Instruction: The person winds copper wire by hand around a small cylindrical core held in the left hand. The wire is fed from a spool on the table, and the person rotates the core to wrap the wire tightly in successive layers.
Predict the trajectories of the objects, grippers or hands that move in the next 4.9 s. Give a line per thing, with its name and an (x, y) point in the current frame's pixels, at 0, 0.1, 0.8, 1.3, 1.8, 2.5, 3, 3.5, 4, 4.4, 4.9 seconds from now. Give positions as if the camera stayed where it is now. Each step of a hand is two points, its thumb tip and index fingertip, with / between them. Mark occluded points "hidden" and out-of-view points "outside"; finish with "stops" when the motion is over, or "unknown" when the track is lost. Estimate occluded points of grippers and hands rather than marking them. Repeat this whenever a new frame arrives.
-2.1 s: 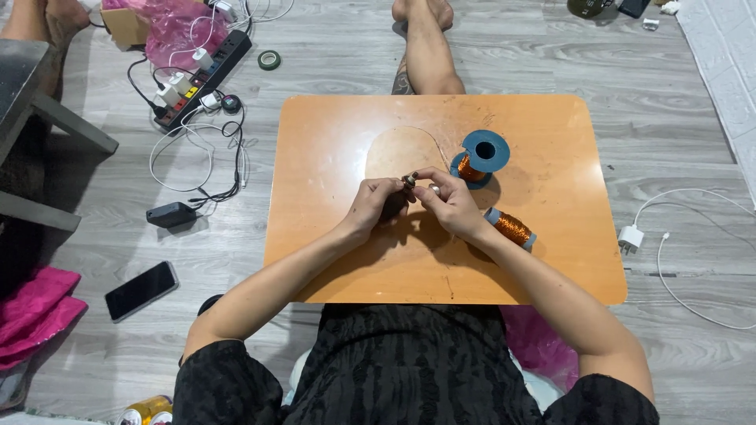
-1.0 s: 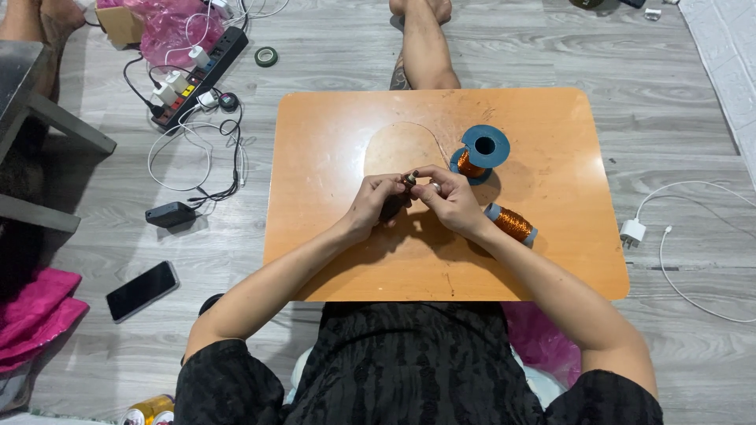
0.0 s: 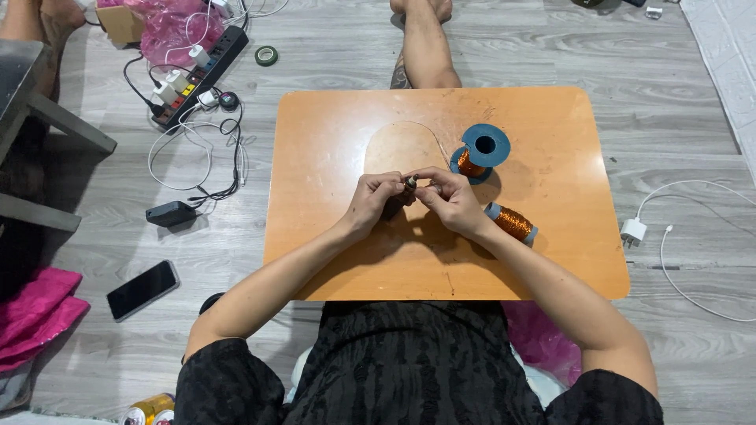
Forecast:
left hand: (405, 182)/(394, 204) (404, 182)/(396, 202) (409, 181)/(417, 186) (410, 187)/(412, 191) (403, 181)/(402, 199) (406, 184)/(409, 190) (401, 183)/(407, 196) (403, 180)/(406, 188) (402, 186)/(405, 186) (400, 184)/(400, 189) (398, 183)/(395, 189)

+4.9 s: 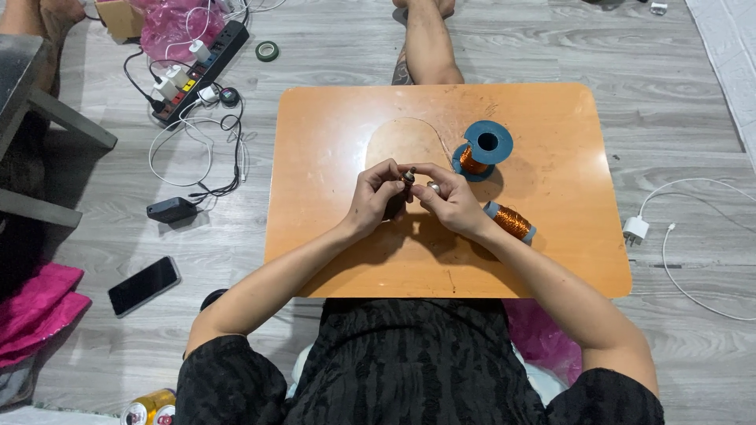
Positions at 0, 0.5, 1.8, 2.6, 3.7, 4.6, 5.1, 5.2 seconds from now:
left hand: (402, 181)/(399, 186) (407, 185)/(412, 191) (405, 182)/(406, 200) (411, 189)/(420, 198) (407, 183)/(406, 201) (405, 186)/(415, 187) (404, 187)/(409, 194) (405, 190)/(409, 196)

